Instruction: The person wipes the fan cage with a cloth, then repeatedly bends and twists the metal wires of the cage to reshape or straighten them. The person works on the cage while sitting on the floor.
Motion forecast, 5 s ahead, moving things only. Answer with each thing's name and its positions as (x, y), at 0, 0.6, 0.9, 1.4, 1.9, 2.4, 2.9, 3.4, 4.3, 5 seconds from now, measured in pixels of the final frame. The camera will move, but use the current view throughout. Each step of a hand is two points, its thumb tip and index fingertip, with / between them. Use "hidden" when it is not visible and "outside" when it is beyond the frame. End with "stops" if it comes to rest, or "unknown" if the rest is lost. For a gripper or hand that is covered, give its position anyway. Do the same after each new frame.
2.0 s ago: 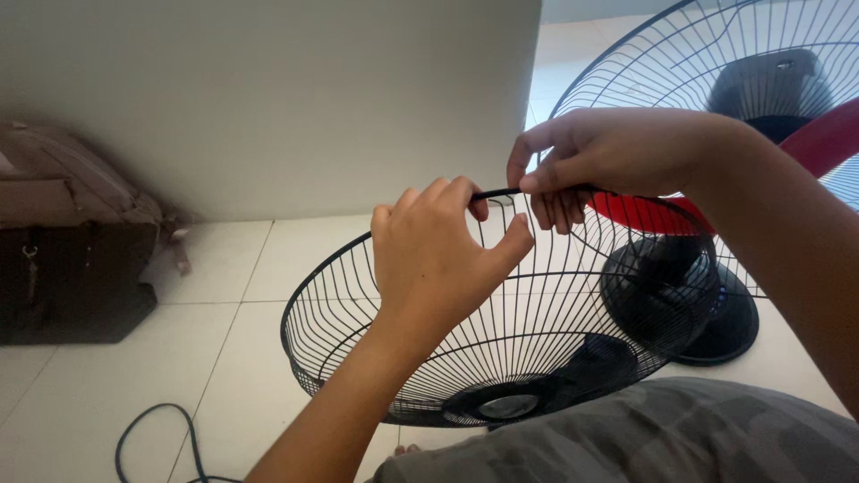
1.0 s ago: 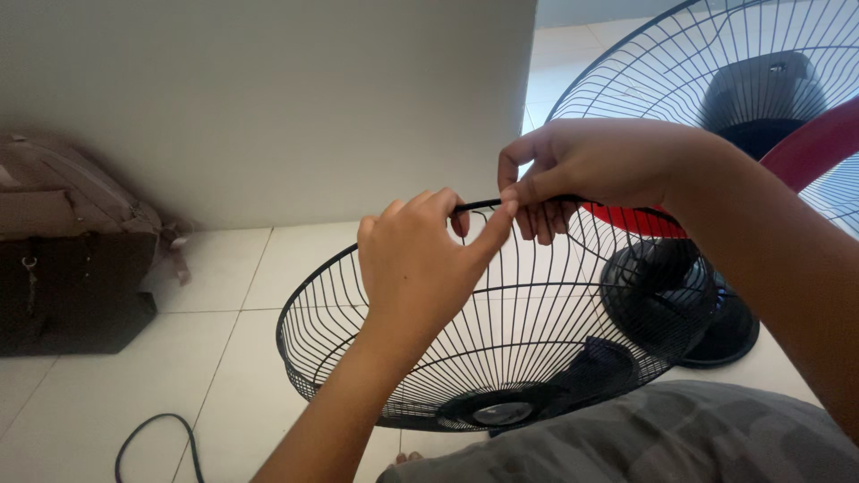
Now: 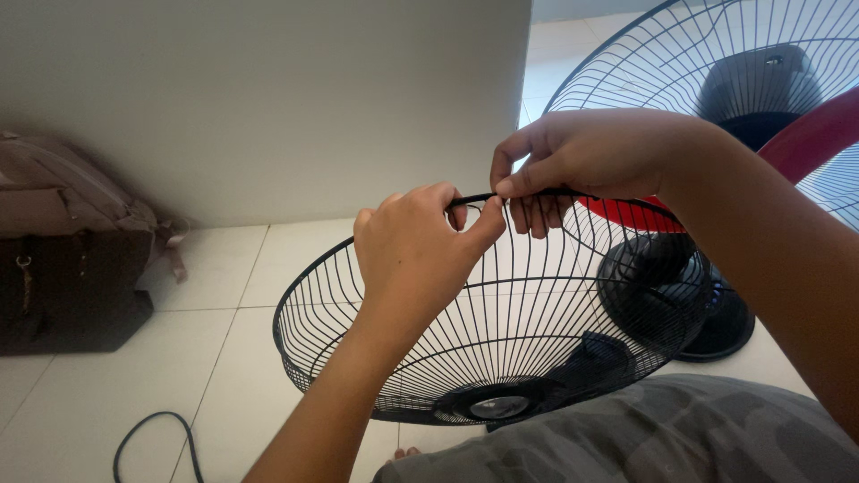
left hand: (498, 206)/(452, 244) (503, 223)/(457, 235) (504, 218)/(462, 235) (500, 219)/(464, 231) (525, 247)/(484, 222) (518, 263)/(475, 235) (514, 261)/(476, 230) (513, 283)/(494, 170) (518, 276)/(468, 178) (516, 282)/(475, 185)
right hand: (496, 185)/(507, 208) (499, 191)/(515, 212) (495, 188)/(512, 216) (497, 187)/(511, 216) (516, 179)/(531, 213) (506, 176)/(531, 219) (505, 178)/(529, 217) (522, 188)/(521, 192) (530, 267)/(535, 241) (530, 264)/(525, 241)

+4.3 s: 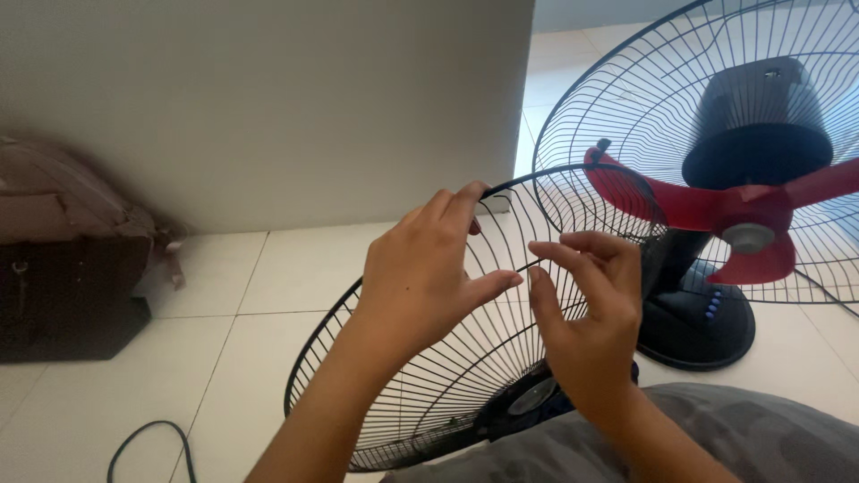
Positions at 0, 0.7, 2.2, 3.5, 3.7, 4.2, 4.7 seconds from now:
black wire front fan cage: (481, 314) (485, 314) (488, 317) (491, 323) (494, 322) stops
left hand: (519, 283)/(471, 187) (518, 289)/(478, 193) (532, 293)/(491, 198) (555, 300)/(511, 203) (554, 303)/(509, 202) (555, 304)/(514, 203) (556, 311)/(515, 206)
right hand: (532, 274)/(536, 249) (532, 272)/(526, 248) (536, 229)/(535, 212) (531, 210)/(552, 203) (530, 208)/(546, 212) (535, 220)/(546, 225) (538, 217)/(547, 235)

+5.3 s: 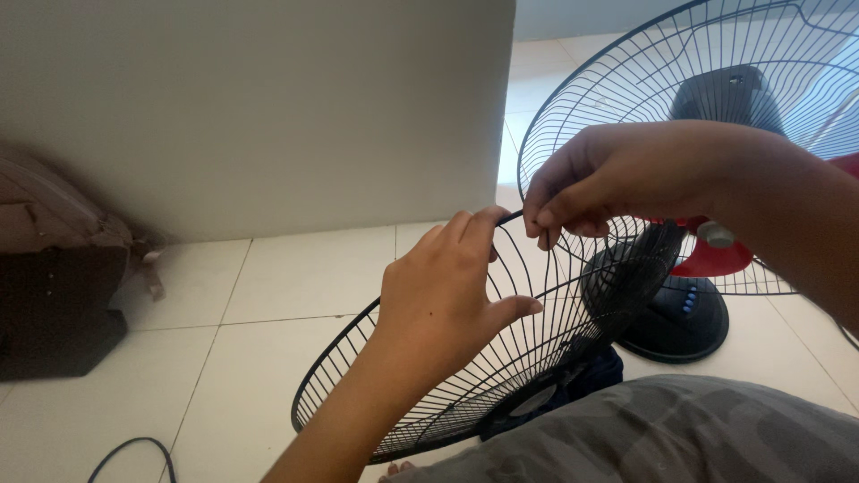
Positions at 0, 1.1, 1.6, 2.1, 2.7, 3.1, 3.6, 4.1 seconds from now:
black wire front fan cage: (487, 327) (470, 309) (465, 306) (471, 301) (475, 304) (472, 306) stops
left hand: (542, 315)/(496, 214) (471, 282)/(430, 192) (474, 260)/(424, 203) (454, 236)/(413, 196) (453, 236)/(433, 217) (445, 216)/(422, 228) (430, 205)/(402, 224) (429, 203)/(399, 212)
right hand: (540, 220)/(538, 236) (534, 168)/(525, 152) (544, 146)/(552, 149) (551, 163)/(563, 176) (549, 169)/(560, 186) (543, 172)/(556, 186) (529, 174)/(541, 189) (531, 173)/(542, 188)

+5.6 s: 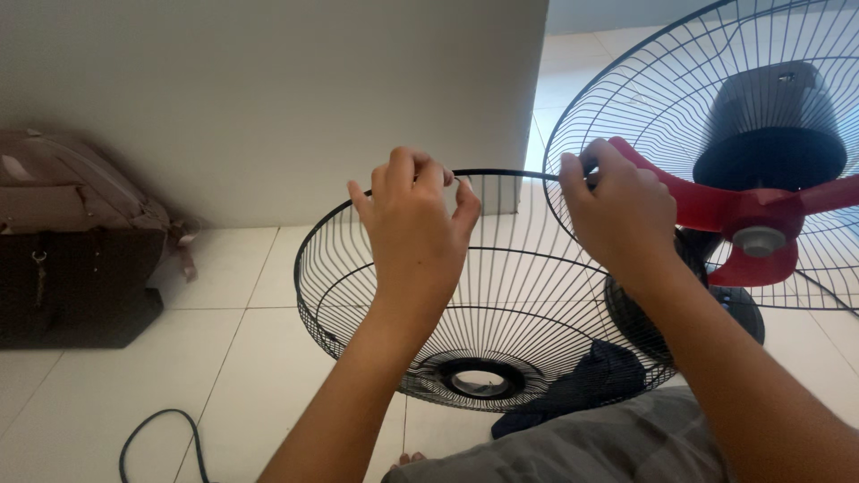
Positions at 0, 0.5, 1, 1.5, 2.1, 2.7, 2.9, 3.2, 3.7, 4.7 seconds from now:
black wire front fan cage: (494, 293) (498, 298) (451, 318) (453, 318) (470, 318) (472, 322) (470, 323) (462, 316) stops
left hand: (467, 188)/(449, 187) (466, 183)/(472, 183) (422, 214)/(428, 243) (451, 205)/(462, 216) (486, 219)/(480, 229) (492, 214)/(489, 224) (489, 214)/(483, 229) (483, 194)/(476, 214) (488, 183)/(477, 209) (491, 188)/(475, 219)
right hand: (572, 159)/(581, 174) (612, 170)/(624, 171) (488, 250)/(494, 242) (496, 231)/(509, 225) (509, 224)/(535, 237) (543, 216)/(556, 221) (540, 212)/(551, 217) (535, 197)/(539, 199) (517, 191)/(535, 200) (516, 195)/(533, 214)

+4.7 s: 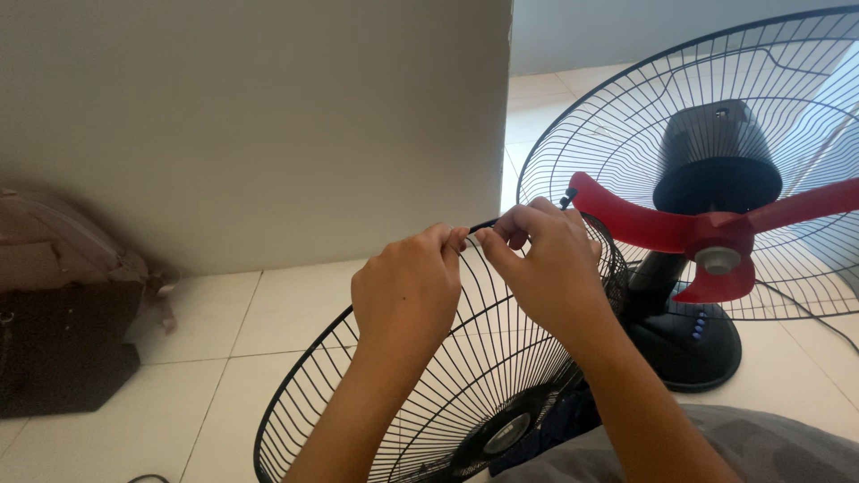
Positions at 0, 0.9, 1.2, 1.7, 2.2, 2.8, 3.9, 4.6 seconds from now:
black wire front fan cage: (444, 352) (448, 353) (450, 354) (449, 355) (448, 355) (442, 347) (460, 344) (454, 346)
left hand: (460, 231)/(447, 260) (467, 232)/(455, 258) (470, 236)/(460, 257) (468, 237)/(462, 256) (475, 234)/(462, 265) (464, 224)/(454, 250) (459, 278)/(430, 244) (464, 267)/(429, 260)
right hand: (484, 235)/(502, 252) (496, 232)/(509, 238) (494, 234)/(511, 243) (491, 237)/(510, 250) (499, 232)/(515, 247) (505, 224)/(510, 233) (544, 233)/(562, 239) (543, 241)/(564, 253)

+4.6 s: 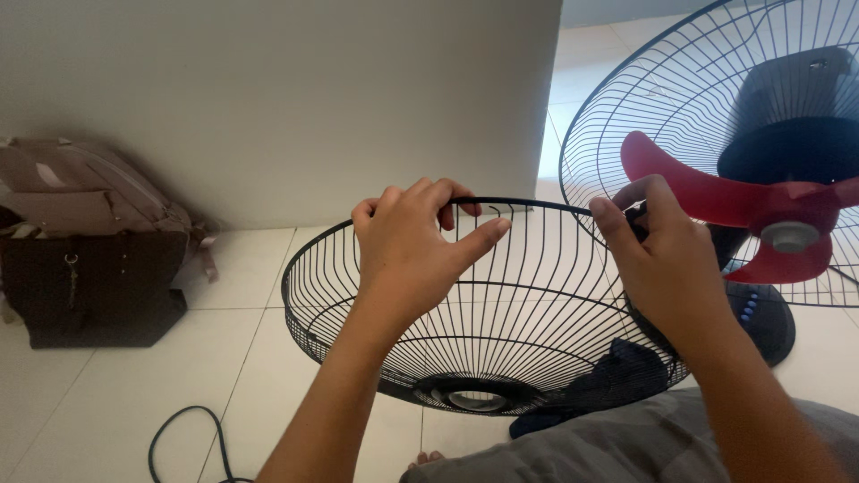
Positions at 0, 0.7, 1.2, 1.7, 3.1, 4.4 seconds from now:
black wire front fan cage: (494, 309) (495, 311) (497, 312) (496, 311) (504, 287) (516, 286)
left hand: (510, 226)/(471, 218) (503, 249)/(475, 215) (519, 253)/(478, 228) (525, 272)/(474, 227) (497, 227)/(458, 183) (510, 239)/(471, 192)
right hand: (597, 203)/(618, 217) (603, 211)/(622, 224) (611, 214)/(631, 228) (610, 217)/(629, 231) (503, 147)/(496, 176) (517, 179)/(505, 204)

